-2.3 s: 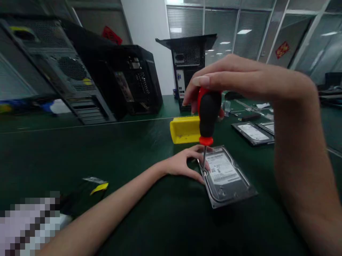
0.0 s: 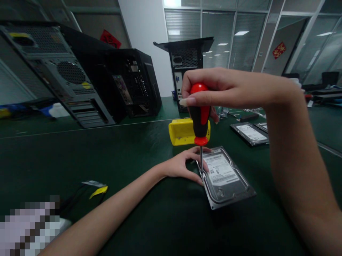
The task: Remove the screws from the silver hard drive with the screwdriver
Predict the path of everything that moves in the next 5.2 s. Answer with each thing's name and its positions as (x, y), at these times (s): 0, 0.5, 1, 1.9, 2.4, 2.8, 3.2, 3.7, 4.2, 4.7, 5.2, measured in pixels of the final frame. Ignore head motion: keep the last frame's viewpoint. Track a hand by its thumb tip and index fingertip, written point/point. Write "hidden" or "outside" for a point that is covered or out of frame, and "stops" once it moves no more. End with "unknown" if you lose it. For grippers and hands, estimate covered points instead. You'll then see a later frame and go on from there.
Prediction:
right hand: (190, 107)/(187, 106) (195, 109)/(192, 115) (190, 94)/(196, 108) (190, 97)/(201, 109) (193, 89)/(196, 103) (183, 98)/(208, 108) (187, 85)/(195, 109) (181, 93)/(196, 108) (182, 95)/(198, 108) (181, 99)/(190, 109) (179, 94)/(189, 105)

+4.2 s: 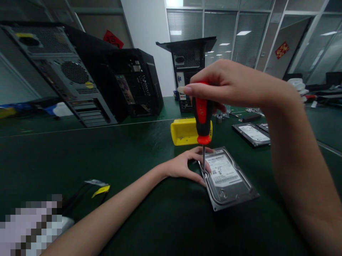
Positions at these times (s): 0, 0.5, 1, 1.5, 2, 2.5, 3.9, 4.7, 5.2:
right hand: (185, 96)/(200, 108) (184, 99)/(193, 110) (182, 95)/(192, 105) (190, 99)/(191, 103) (193, 89)/(197, 107) (191, 96)/(204, 112) (191, 86)/(195, 106) (181, 101)/(183, 111) (184, 99)/(174, 102)

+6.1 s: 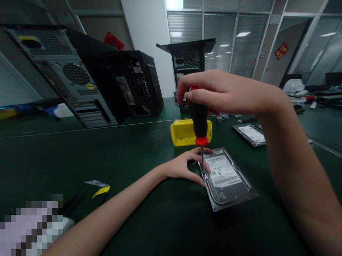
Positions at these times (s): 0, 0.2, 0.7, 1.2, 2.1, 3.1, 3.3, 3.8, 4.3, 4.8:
right hand: (186, 98)/(179, 105) (187, 98)/(184, 106) (183, 104)/(186, 108) (189, 93)/(187, 109) (189, 80)/(210, 110) (186, 98)/(186, 111) (183, 100)/(192, 116) (194, 95)/(189, 102) (189, 100)/(200, 114) (187, 88)/(209, 108)

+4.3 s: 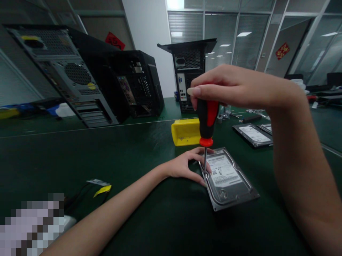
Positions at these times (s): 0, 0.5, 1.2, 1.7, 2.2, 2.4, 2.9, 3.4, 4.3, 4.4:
right hand: (191, 99)/(202, 113) (190, 86)/(211, 107) (184, 103)/(198, 113) (184, 98)/(207, 111) (185, 100)/(194, 113) (183, 104)/(198, 114) (191, 98)/(189, 113) (187, 100)/(202, 110) (187, 99)/(200, 106) (187, 99)/(198, 107)

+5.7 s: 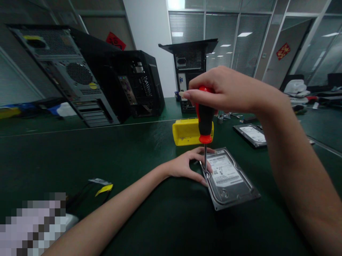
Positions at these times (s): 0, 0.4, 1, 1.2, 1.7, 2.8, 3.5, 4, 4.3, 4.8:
right hand: (185, 99)/(197, 108) (189, 93)/(189, 105) (182, 101)/(205, 110) (190, 97)/(204, 111) (188, 103)/(198, 113) (184, 103)/(200, 112) (179, 105)/(191, 110) (185, 99)/(190, 107) (181, 106)/(199, 111) (187, 95)/(195, 112)

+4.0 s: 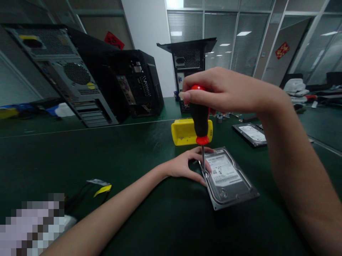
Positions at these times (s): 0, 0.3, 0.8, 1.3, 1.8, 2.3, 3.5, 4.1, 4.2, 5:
right hand: (184, 99)/(189, 107) (180, 106)/(198, 111) (187, 94)/(195, 112) (182, 105)/(195, 113) (177, 101)/(184, 103) (188, 96)/(197, 108) (184, 95)/(200, 106) (174, 111)/(178, 105) (175, 109)/(183, 107) (182, 105)/(203, 109)

